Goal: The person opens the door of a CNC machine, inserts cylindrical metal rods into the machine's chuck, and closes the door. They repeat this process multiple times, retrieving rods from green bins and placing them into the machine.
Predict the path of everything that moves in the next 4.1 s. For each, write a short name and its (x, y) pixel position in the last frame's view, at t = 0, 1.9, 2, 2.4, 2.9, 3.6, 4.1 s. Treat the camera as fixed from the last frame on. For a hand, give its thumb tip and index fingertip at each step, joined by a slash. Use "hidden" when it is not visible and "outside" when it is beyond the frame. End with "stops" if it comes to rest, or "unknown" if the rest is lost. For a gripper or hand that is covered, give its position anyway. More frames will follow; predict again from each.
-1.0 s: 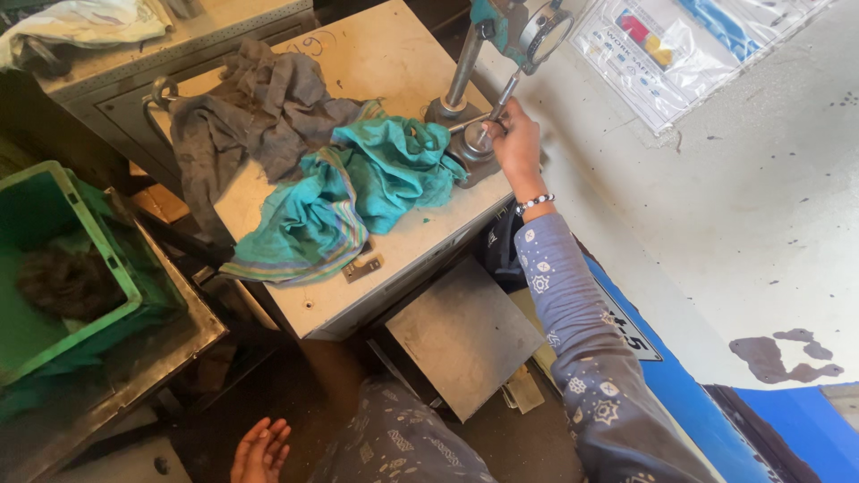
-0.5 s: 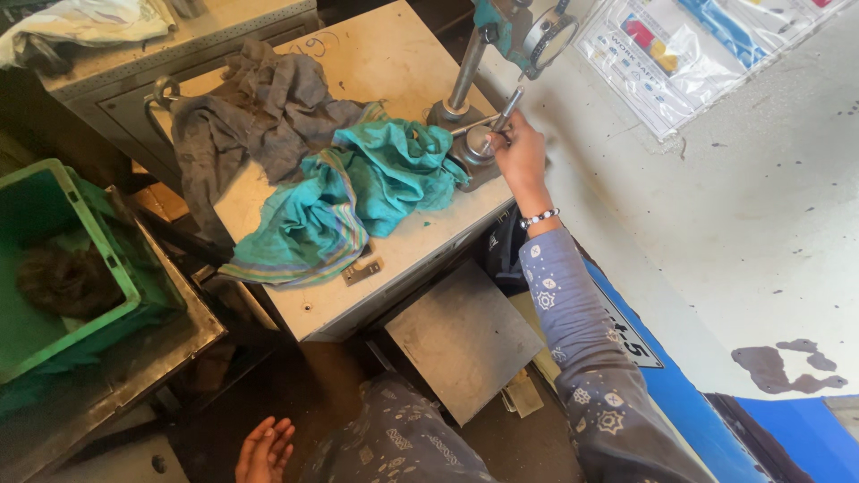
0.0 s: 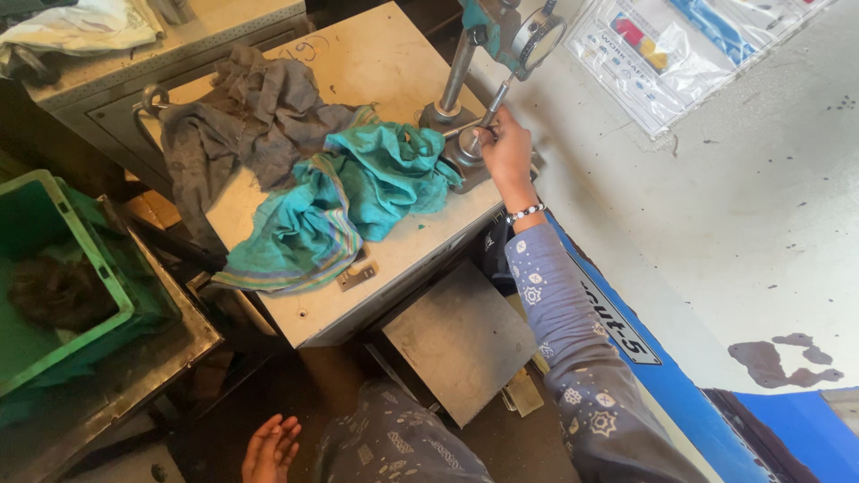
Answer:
machined metal rod: (490, 113) hidden hidden outside outside outside outside
cylindrical metal rod: hidden hidden hidden (76, 215) outside outside hidden
right hand: (477, 130)/(491, 111) (105, 232)/(111, 221) (97, 229)/(101, 219) (74, 230)/(73, 220) outside outside outside

